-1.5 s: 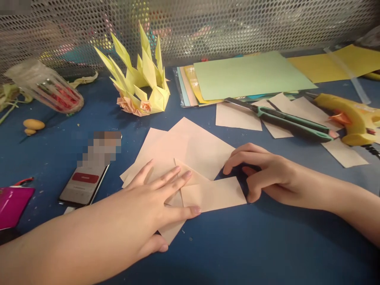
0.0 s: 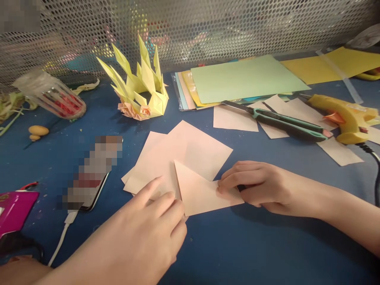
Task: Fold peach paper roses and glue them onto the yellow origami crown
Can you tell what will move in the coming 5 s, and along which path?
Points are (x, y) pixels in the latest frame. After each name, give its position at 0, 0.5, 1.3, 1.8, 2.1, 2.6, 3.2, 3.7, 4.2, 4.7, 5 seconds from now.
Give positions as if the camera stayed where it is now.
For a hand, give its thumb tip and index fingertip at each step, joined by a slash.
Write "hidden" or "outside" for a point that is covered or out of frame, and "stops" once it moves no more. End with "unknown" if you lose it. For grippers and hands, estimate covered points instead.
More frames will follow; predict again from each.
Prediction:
folded peach paper sheet: (202, 194) (202, 192) (197, 177) (192, 176) (195, 179) (195, 180) (196, 182) (200, 185) (202, 186) stops
teal and black utility knife: (283, 123) (283, 123) (270, 117) (249, 144) (245, 155) (245, 165) (246, 166) stops
left hand: (179, 238)/(174, 232) (194, 234)/(184, 233) (178, 184)/(195, 188) (181, 188)/(162, 194) (184, 184)/(163, 190) (185, 179)/(207, 171) (193, 191)/(217, 171) (199, 196)/(215, 170) stops
right hand: (247, 189)/(263, 213) (247, 189)/(264, 214) (264, 121)/(266, 113) (252, 152)/(235, 136) (248, 160)/(230, 147) (248, 168)/(229, 158) (245, 175)/(229, 159) (237, 181)/(230, 159) (237, 178)/(235, 160) (237, 179)/(237, 163) (238, 179)/(238, 164)

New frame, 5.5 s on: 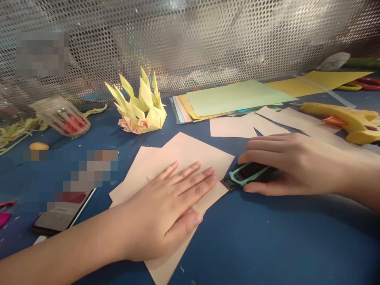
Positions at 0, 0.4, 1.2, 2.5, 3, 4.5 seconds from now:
folded peach paper sheet: (203, 199) (203, 200) (199, 206) (197, 208) (195, 209) (198, 209)
teal and black utility knife: (249, 172) (252, 171) (250, 176) (245, 184) (244, 180) (241, 186)
left hand: (200, 213)/(219, 180) (201, 211)/(217, 180) (223, 265)/(216, 177) outside/(218, 179) (226, 263)/(210, 170) (209, 218)/(213, 178)
right hand: (244, 183)/(244, 170) (247, 181)/(247, 169) (243, 184)/(244, 170) (239, 196)/(243, 180) (241, 195)/(237, 175) (239, 207)/(224, 181)

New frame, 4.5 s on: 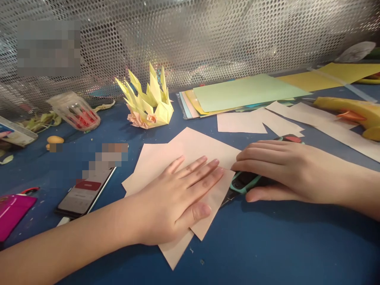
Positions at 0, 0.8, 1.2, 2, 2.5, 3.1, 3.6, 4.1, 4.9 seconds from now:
teal and black utility knife: (249, 179) (248, 181) (246, 183) (241, 189) (241, 190) (242, 190) (241, 191) (243, 190) (261, 168)
right hand: (248, 198)/(232, 174) (249, 198)/(236, 175) (250, 197)/(236, 174) (247, 201)/(234, 178) (246, 203)/(234, 181) (245, 203)/(233, 180) (245, 203)/(233, 181) (246, 203)/(234, 181) (259, 180)/(253, 165)

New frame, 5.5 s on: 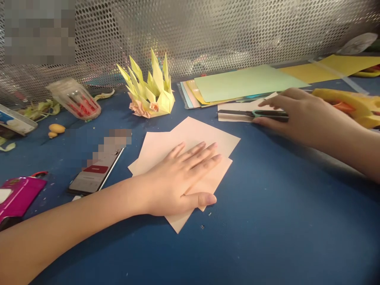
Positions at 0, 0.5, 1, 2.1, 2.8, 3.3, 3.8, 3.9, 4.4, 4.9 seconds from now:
folded peach paper sheet: (206, 180) (206, 176) (207, 179) (205, 178) (210, 162) (213, 170) (225, 156) (228, 158) (217, 144) (220, 151)
teal and black utility knife: (271, 115) (284, 114) stops
peach paper offcut strip: hidden (220, 164) (222, 167) (269, 98) stops
left hand: (219, 201)/(220, 156) (221, 197)/(230, 169) (226, 201)/(221, 151) (220, 191)/(218, 158) (191, 152)/(212, 135) (191, 150)/(208, 108) (182, 154)/(213, 112) (186, 156)/(216, 110) (191, 155)/(208, 109) (190, 156)/(216, 141)
right hand: (254, 116)/(258, 109) (232, 175)/(212, 150) (232, 171)/(217, 166) (295, 100)/(315, 81) (249, 131)/(244, 110) (233, 166)/(233, 161) (253, 136)/(249, 143) (256, 135)/(254, 143) (241, 168)/(229, 148) (246, 154)/(228, 145)

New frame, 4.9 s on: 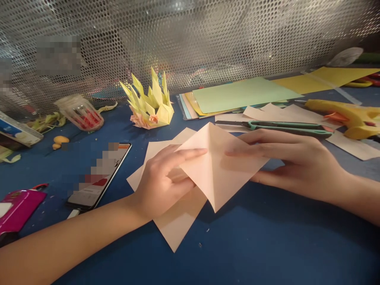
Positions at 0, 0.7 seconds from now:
left hand: (186, 168)/(210, 155) (204, 170)/(205, 165)
right hand: (240, 167)/(221, 159) (246, 165)/(232, 162)

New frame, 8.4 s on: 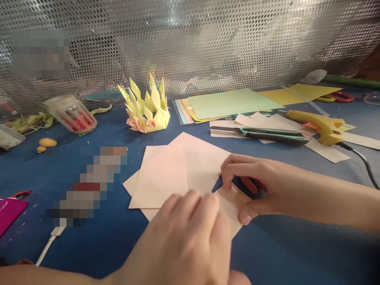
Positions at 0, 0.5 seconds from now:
folded peach paper sheet: (230, 210) (227, 188)
left hand: (217, 247)/(217, 223) (197, 199)/(212, 193)
right hand: (236, 222)/(226, 195) (229, 198)/(231, 186)

